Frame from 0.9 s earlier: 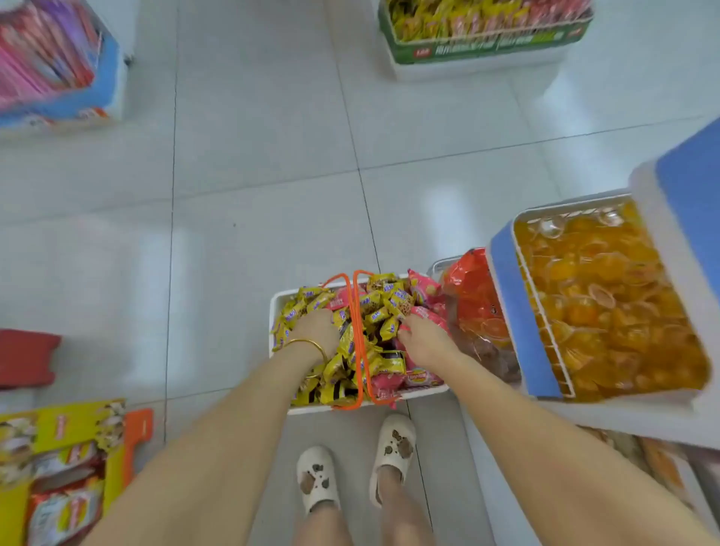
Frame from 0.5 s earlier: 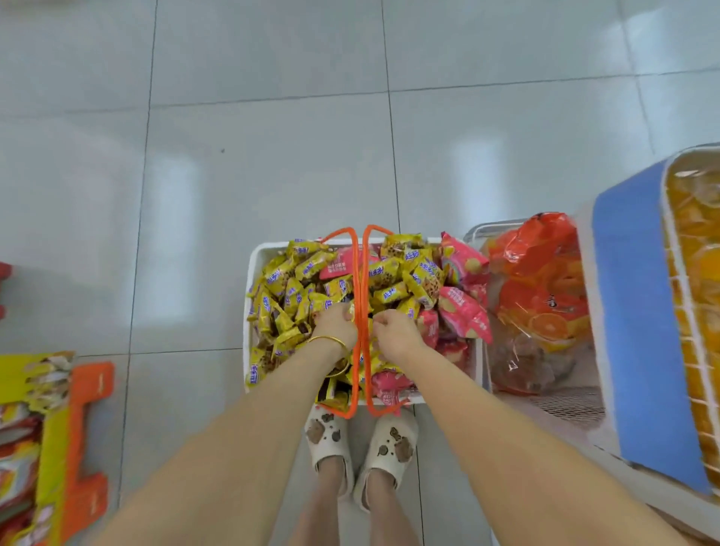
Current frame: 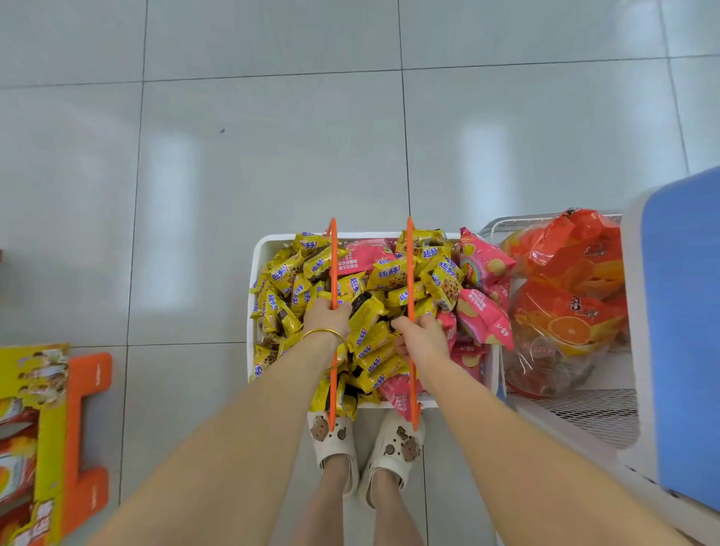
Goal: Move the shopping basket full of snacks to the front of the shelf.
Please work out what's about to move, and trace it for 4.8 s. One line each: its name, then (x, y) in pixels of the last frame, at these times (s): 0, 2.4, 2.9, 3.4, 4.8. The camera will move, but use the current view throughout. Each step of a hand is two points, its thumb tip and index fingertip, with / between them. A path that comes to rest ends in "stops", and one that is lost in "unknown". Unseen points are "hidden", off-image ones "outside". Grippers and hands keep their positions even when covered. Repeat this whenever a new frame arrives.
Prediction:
white shopping basket with orange handles, full of snacks: (374, 321) outside outside outside outside
right hand: (393, 320)/(400, 326) outside outside outside outside

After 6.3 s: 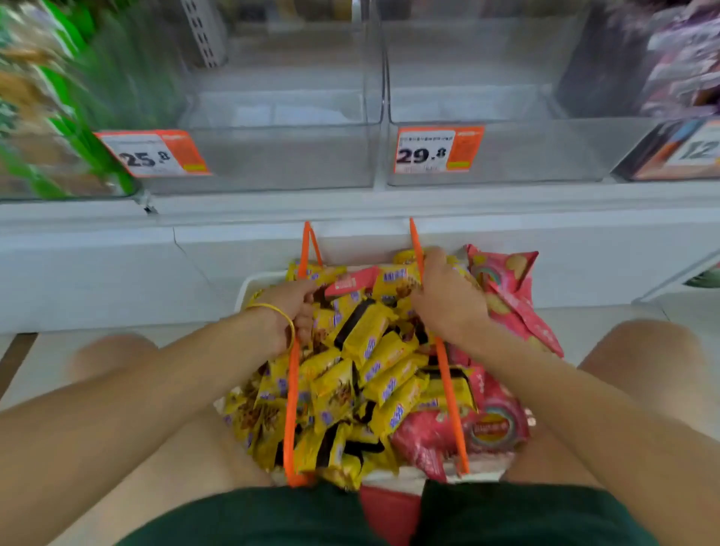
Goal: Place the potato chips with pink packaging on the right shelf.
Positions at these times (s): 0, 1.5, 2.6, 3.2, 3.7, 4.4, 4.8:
white shopping basket with orange handles, full of snacks: (377, 374) (385, 330) stops
pink Lay's chip bag: (523, 320) (523, 320) (523, 320) (516, 323) (511, 221) (480, 91) (429, 83)
clear plastic bin with 25.8 price tag: (253, 101) (241, 100) (257, 128) stops
clear plastic bin with 29.8 price tag: (495, 96) (507, 92) (505, 118) stops
left hand: (316, 287)/(307, 299) (287, 141)/(317, 129) (460, 292)/(469, 288) (481, 281)/(491, 276) (497, 133)/(493, 145) (429, 74)/(397, 29) (402, 97)/(402, 34)
right hand: (427, 288)/(429, 267) (439, 138)/(410, 114) (512, 283)/(519, 270) (522, 299)/(524, 295) (595, 167)/(552, 192) (477, 50)/(491, 69) (416, 82)/(443, 83)

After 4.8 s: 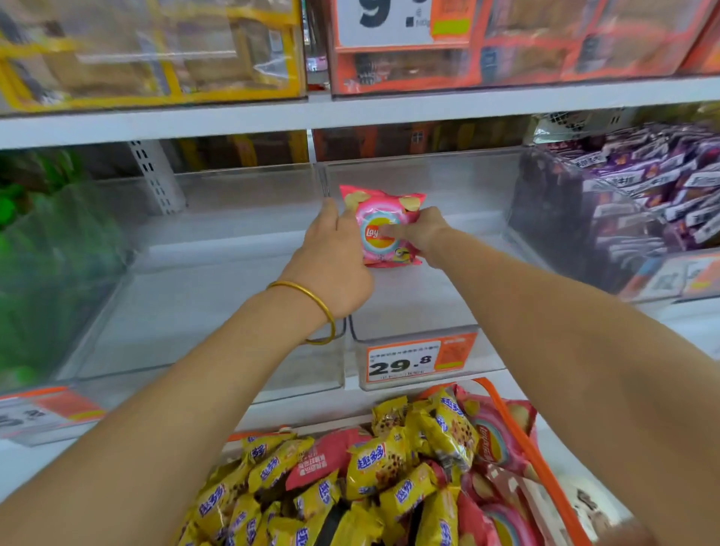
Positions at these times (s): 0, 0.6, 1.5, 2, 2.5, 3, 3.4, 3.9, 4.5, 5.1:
pink Lay's chip bag: (384, 227) (371, 225) (371, 213) stops
pink Lay's chip bag: (498, 428) (498, 428) (527, 431) (622, 448) (531, 383) (454, 245) (415, 243) (383, 249) (390, 245) (390, 245)
pink Lay's chip bag: hidden hidden (506, 537) (506, 537) (506, 537) (506, 537) (506, 537) (506, 537) (506, 537) outside
left hand: (355, 258)/(348, 198) (359, 259)/(353, 206) (515, 474)/(541, 446) (538, 414)/(505, 394) (578, 346)/(488, 333) (429, 190)/(397, 220) (373, 229)/(358, 189) (368, 253)/(365, 210) (363, 273)/(369, 241) (428, 497)/(441, 487)
right hand: (371, 226)/(398, 221) (380, 245)/(402, 222) (512, 410)/(522, 419) (620, 380)/(641, 397) (603, 379)/(548, 346) (482, 246)/(460, 263) (418, 254)/(425, 213) (385, 244)/(379, 205) (415, 239)/(422, 199) outside

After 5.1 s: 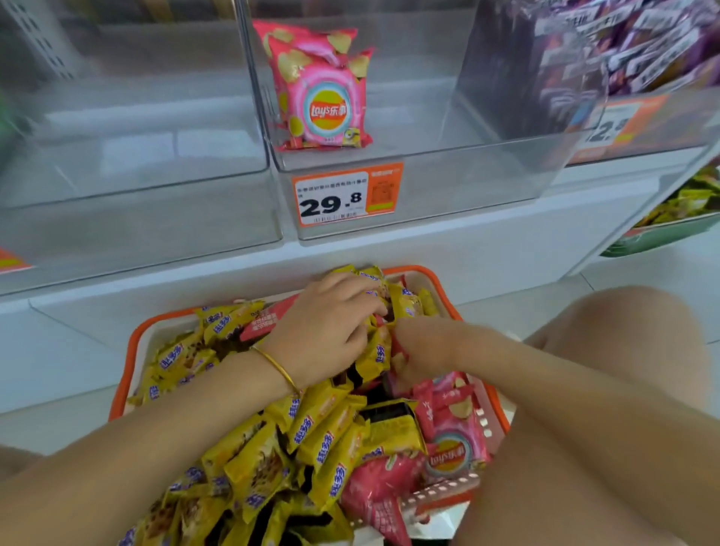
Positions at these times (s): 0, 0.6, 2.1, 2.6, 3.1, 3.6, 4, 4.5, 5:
pink Lay's chip bag: (425, 383) (439, 315) (330, 116) (329, 115) (329, 117) (329, 114) (327, 107) stops
pink Lay's chip bag: (409, 373) (409, 373) (409, 373) (409, 373) (409, 373) (409, 373) (409, 373) (355, 347) (367, 330)
left hand: (363, 323)/(377, 319) (384, 328)/(385, 324) (304, 138)/(291, 109) (294, 143)/(289, 116) (302, 129)/(292, 106) (309, 128)/(296, 95) (351, 303)/(355, 291) (323, 320)/(329, 316) (336, 322)/(340, 285)
right hand: (395, 389)/(418, 371) (434, 284)/(433, 279) (319, 123)/(342, 111) (320, 133)/(330, 112) (332, 129)/(346, 116) (339, 122)/(362, 105) (383, 275)/(375, 263) (344, 367)/(385, 371) (394, 323)/(413, 324)

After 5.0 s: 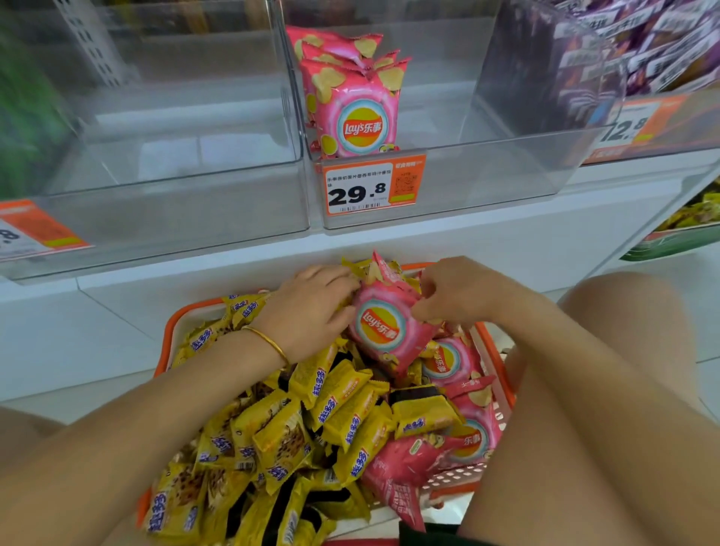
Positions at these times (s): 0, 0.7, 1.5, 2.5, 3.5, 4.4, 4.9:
pink Lay's chip bag: (386, 319) (399, 224) (357, 132) (367, 110) stops
pink Lay's chip bag: (448, 360) (448, 360) (448, 360) (443, 362) (424, 287) (374, 98) (388, 137)
left hand: (357, 307)/(361, 275) (375, 158)/(360, 161) (341, 185)/(321, 121) (382, 308)/(387, 301) (429, 258)/(404, 243) (333, 60)/outside (352, 104)/(353, 110)
right hand: (413, 310)/(431, 310) (420, 204)/(405, 193) (366, 143)/(377, 138) (444, 355)/(449, 337) (447, 280)/(430, 236) (389, 91)/(398, 63) (415, 51)/(419, 80)

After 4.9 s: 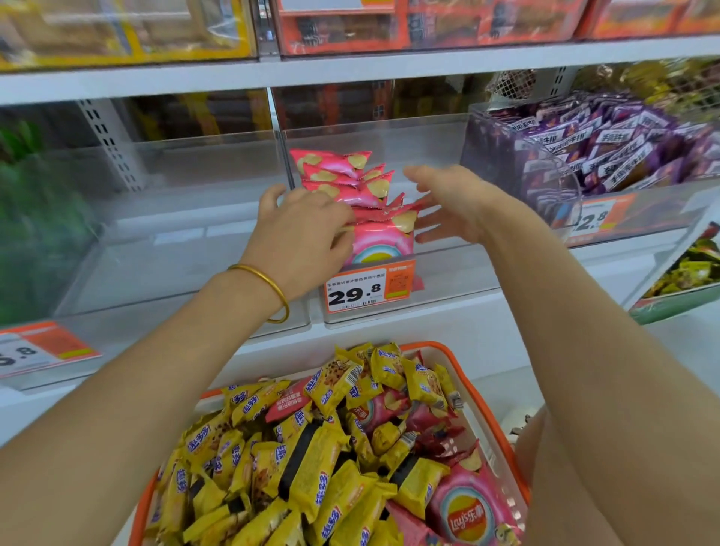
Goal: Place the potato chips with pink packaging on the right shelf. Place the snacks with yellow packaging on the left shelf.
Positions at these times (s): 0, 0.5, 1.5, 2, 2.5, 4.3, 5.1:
small yellow cookie packet: (334, 381) (334, 381) (333, 385) (327, 378) (198, 358) (58, 241) (65, 253)
left hand: (348, 222)/(348, 223) (357, 226)/(348, 233) (274, 401)/(288, 397) (268, 399)/(274, 378) (197, 318)/(200, 305) (83, 307)/(95, 292) (189, 393)/(197, 397)
right hand: (399, 175)/(404, 193) (385, 214)/(377, 215) (362, 372)/(348, 362) (320, 372)/(344, 353) (193, 357)/(194, 344) (100, 233)/(98, 222) (239, 400)/(229, 382)

